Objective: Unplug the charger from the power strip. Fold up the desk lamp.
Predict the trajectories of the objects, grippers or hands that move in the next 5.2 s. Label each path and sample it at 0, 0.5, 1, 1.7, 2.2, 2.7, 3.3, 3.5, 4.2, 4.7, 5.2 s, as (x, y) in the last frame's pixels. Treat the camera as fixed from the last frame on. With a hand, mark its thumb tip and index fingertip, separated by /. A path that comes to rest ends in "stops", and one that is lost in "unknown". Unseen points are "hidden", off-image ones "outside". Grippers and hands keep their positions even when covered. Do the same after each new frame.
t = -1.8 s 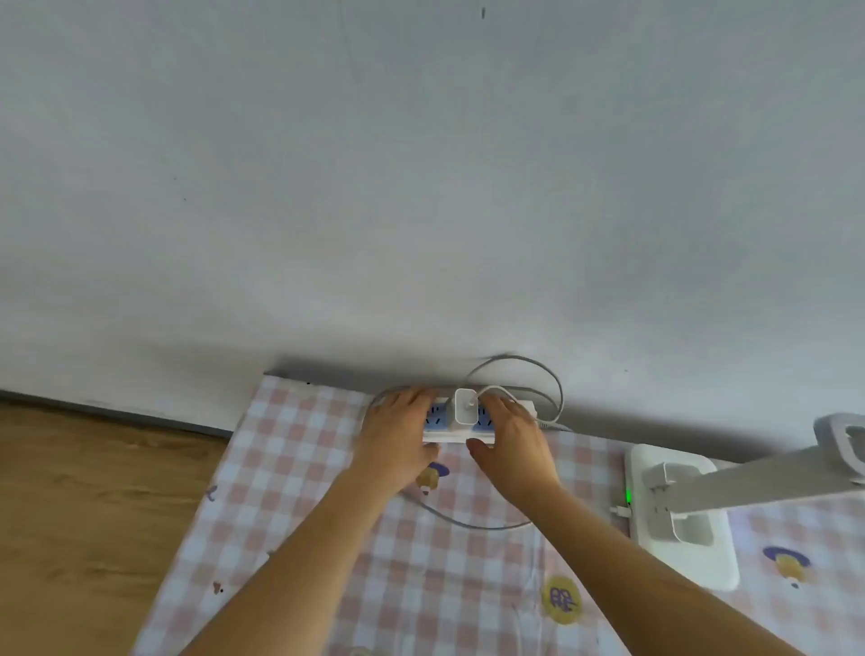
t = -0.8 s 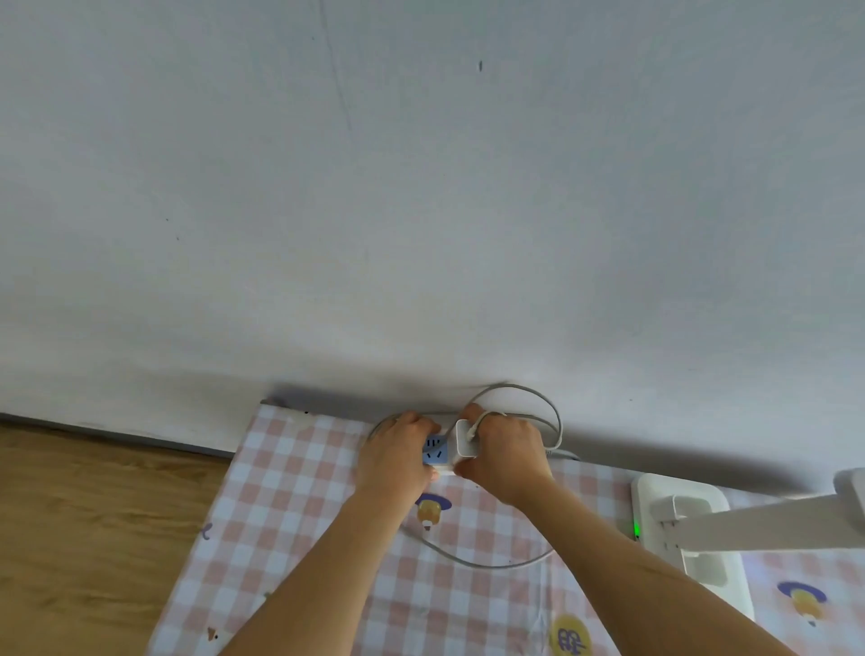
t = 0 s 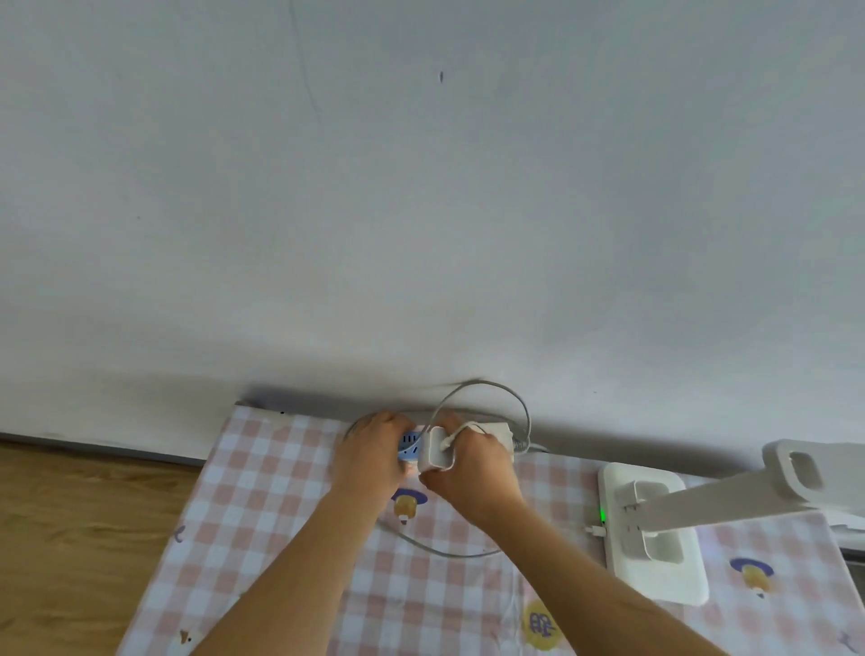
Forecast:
white charger with grey cable: (435, 450) (458, 568) (455, 569) (455, 569) (455, 569) (455, 569) (455, 569) (455, 569) (455, 569) (442, 569) (445, 585)
left hand: (412, 447)/(415, 427) (406, 517)/(406, 496) (484, 522)/(491, 487) (612, 544)/(623, 492) (603, 541)/(601, 506) (595, 519)/(592, 511) (595, 524)/(603, 522) (598, 518)/(596, 512) (589, 518)/(588, 518) (551, 524)/(544, 515) (642, 502)/(628, 469)
right hand: (430, 463)/(436, 442) (437, 599)/(447, 545) (497, 566)/(496, 534) (681, 571)/(704, 512) (621, 559)/(641, 476) (622, 558)/(633, 470) (617, 556)/(631, 472) (616, 556)/(630, 472) (617, 558)/(630, 474) (614, 564)/(632, 473) (664, 556)/(665, 495)

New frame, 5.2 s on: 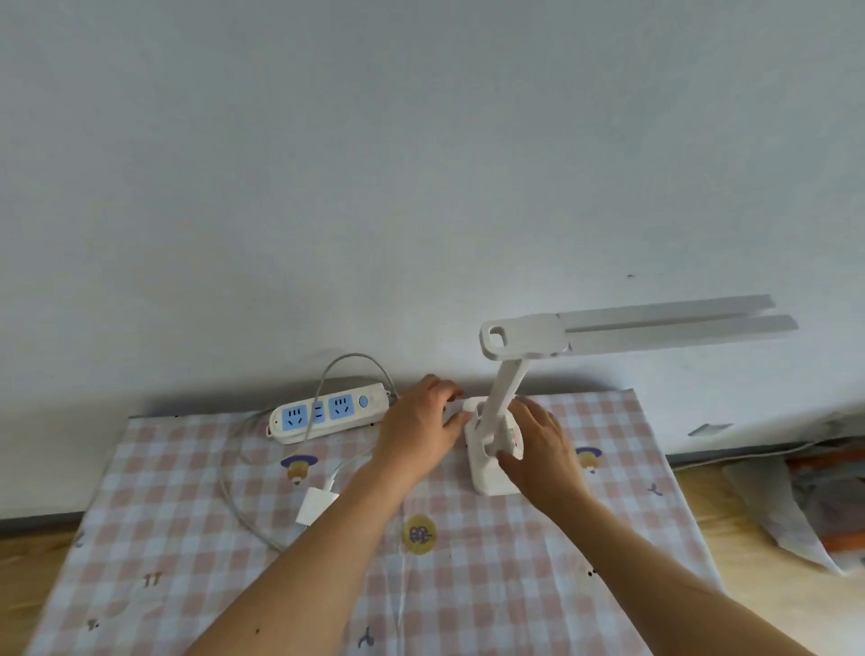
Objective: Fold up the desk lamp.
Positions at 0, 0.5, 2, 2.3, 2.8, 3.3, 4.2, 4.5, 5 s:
white folding desk lamp: (504, 392) (504, 392) (511, 387) (508, 386) (504, 388) (504, 390) (513, 401) stops
left hand: (469, 409)/(461, 388) (512, 400)/(488, 342) (533, 375)/(515, 358) (530, 374)/(514, 358) (528, 373)/(512, 357) (524, 374)/(513, 353) (533, 376)/(521, 350) (534, 380)/(524, 354) (538, 388)/(519, 354)
right hand: (499, 450)/(496, 404) (561, 407)/(545, 402) (604, 312)/(586, 303) (596, 319)/(578, 309) (588, 326)/(566, 320) (557, 347)/(526, 350) (548, 374)/(524, 397) (527, 381)/(500, 389) (533, 380)/(507, 395)

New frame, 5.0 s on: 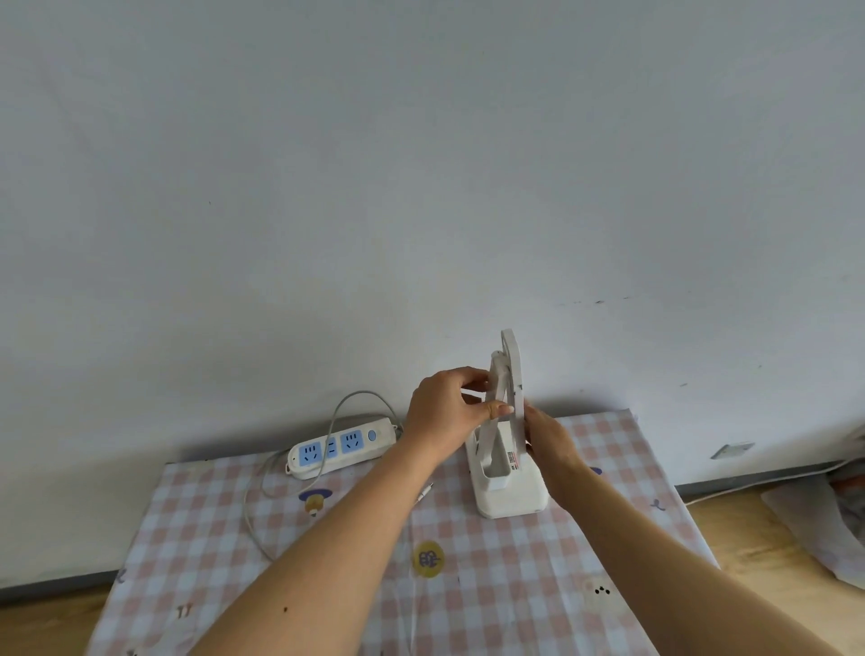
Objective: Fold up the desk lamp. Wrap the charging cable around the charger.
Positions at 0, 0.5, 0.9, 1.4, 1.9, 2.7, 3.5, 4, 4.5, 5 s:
white charger with grey cable: hidden (342, 537) (342, 537) (342, 537) (342, 520) (287, 465) (278, 460) (295, 407) (290, 380) (269, 453)
left hand: (513, 405)/(497, 378) (406, 414)/(396, 405) (308, 474)/(310, 466) (312, 522)/(314, 507) (344, 514)/(341, 495) (294, 424)/(282, 446) (336, 385)/(339, 405) (290, 332)/(309, 374) (279, 317)/(293, 316) (313, 370)/(321, 396)
right hand: (517, 402)/(496, 418) (509, 455)/(504, 480) (362, 511)/(362, 497) (372, 515)/(350, 504) (349, 483)/(342, 485) (381, 383)/(395, 387) (302, 290)/(320, 320) (361, 363)/(351, 367) (344, 400)/(344, 405) (360, 348)/(371, 365)

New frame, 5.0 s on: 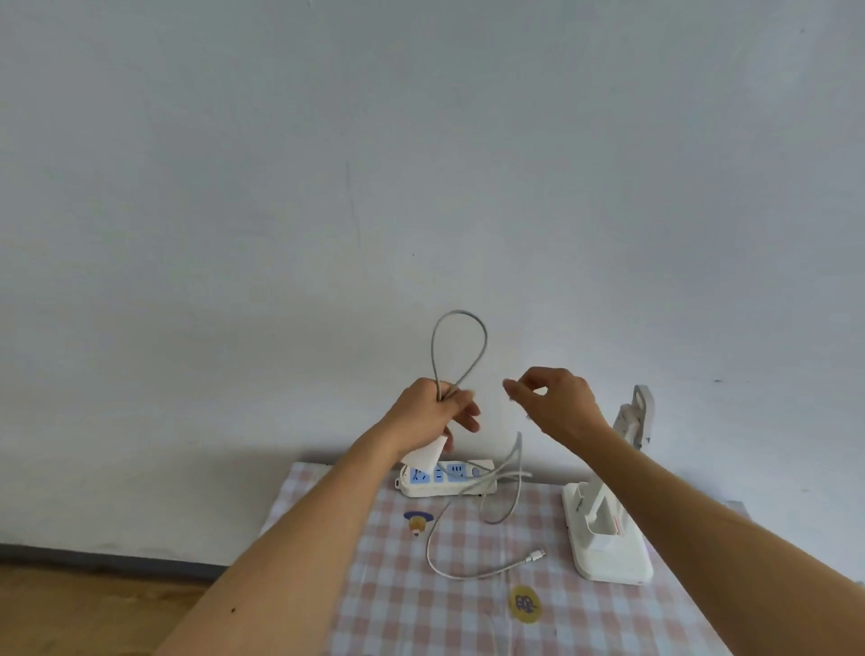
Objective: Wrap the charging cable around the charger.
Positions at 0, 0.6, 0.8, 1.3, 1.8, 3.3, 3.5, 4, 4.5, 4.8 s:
white charger with grey cable: (424, 453) (412, 459) (424, 474) (451, 481) (472, 446) (442, 414) (440, 433) (444, 453) (464, 454) (471, 442)
left hand: (473, 390)/(474, 414) (466, 394)/(463, 420) (508, 436)/(487, 431) (511, 445)/(505, 449) (495, 379)/(496, 408) (479, 358)/(480, 371) (489, 384)/(492, 374) (517, 422)/(505, 402) (506, 386)/(501, 405) (486, 365)/(488, 390)
right hand: (508, 381)/(512, 398) (506, 477)/(509, 464) (521, 401)/(523, 380) (519, 358)/(524, 341) (541, 372)/(536, 350) (507, 422)/(526, 450) (519, 390)/(541, 422) (529, 365)/(518, 370) (534, 346)/(517, 367) (513, 444)/(498, 424)

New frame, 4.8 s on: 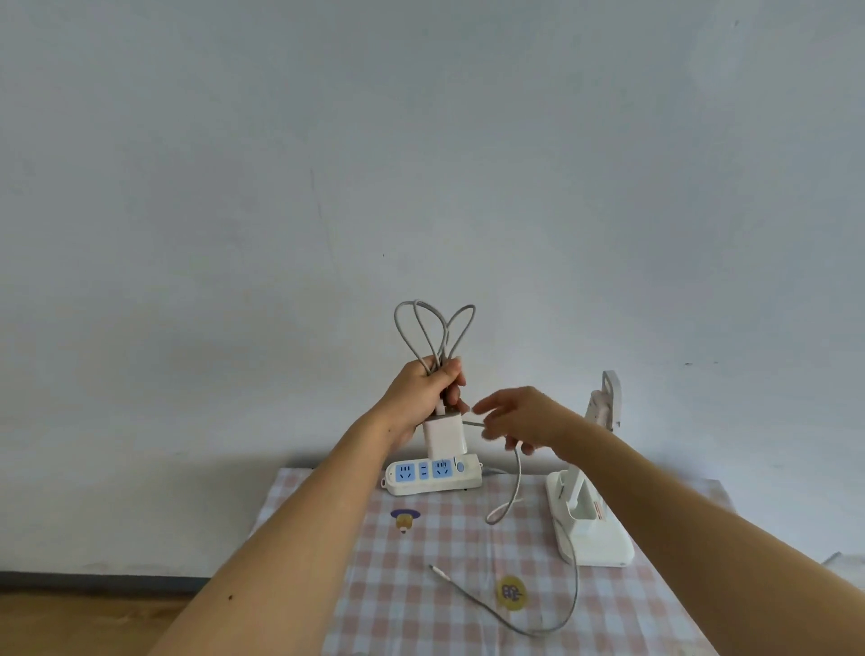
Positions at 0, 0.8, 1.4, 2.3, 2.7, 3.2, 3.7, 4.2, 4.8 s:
white charger with grey cable: (445, 436) (423, 457) (429, 460) (445, 438) (420, 452) (422, 475) (431, 473) (444, 445) (404, 474)
left hand: (458, 360)/(461, 384) (474, 397)/(468, 390) (493, 413)/(484, 417) (457, 354)/(457, 375) (455, 372)/(455, 381) (484, 416)/(473, 403) (477, 405)/(469, 412) (460, 357)/(461, 372) (483, 408)/(467, 417)
right hand: (489, 435)/(475, 417) (501, 378)/(504, 388) (494, 332)/(491, 342) (470, 486)/(461, 479) (491, 435)/(526, 463) (488, 367)/(494, 374) (480, 354)/(476, 353) (463, 478)/(452, 454) (502, 441)/(503, 427)

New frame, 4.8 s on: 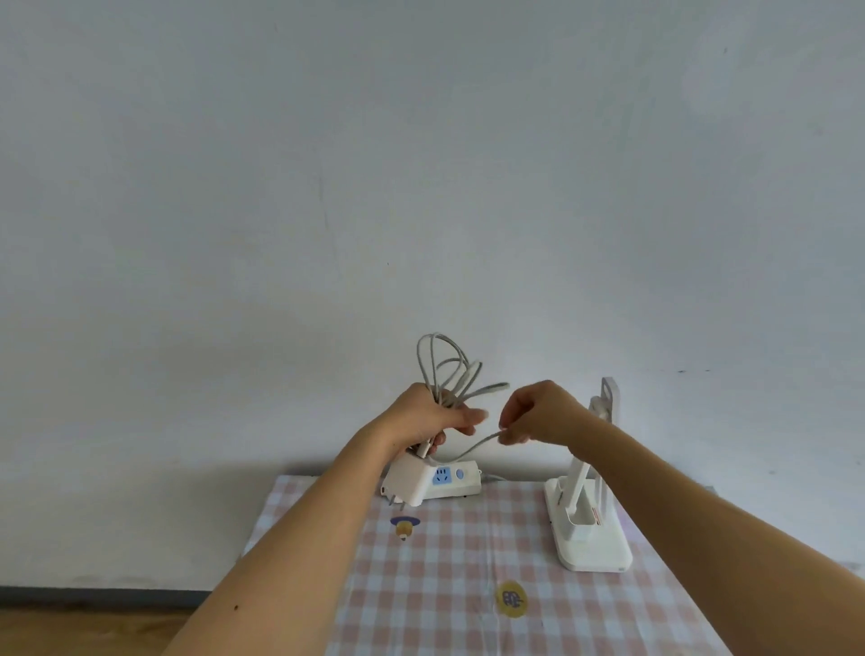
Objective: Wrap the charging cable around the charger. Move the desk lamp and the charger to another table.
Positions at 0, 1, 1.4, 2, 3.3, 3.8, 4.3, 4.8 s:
white charger with grey cable: (408, 479) (465, 502) (501, 522) (520, 526) (526, 537) (505, 528) (321, 568) outside
white folding desk lamp: (589, 484) (589, 484) (589, 484) (607, 456) (626, 461) (592, 449) (386, 448) outside
left hand: (487, 413)/(470, 422) (501, 418)/(493, 435) (530, 428)/(531, 451) (544, 444)/(552, 460) (550, 456)/(549, 474) (512, 444)/(514, 464) (315, 463)/(320, 478) outside
right hand: (504, 446)/(506, 432) (560, 390)/(554, 389) (619, 484)/(605, 483) (575, 481)/(586, 454) (594, 484)/(607, 485) (570, 482)/(585, 487) (382, 480)/(406, 479) outside

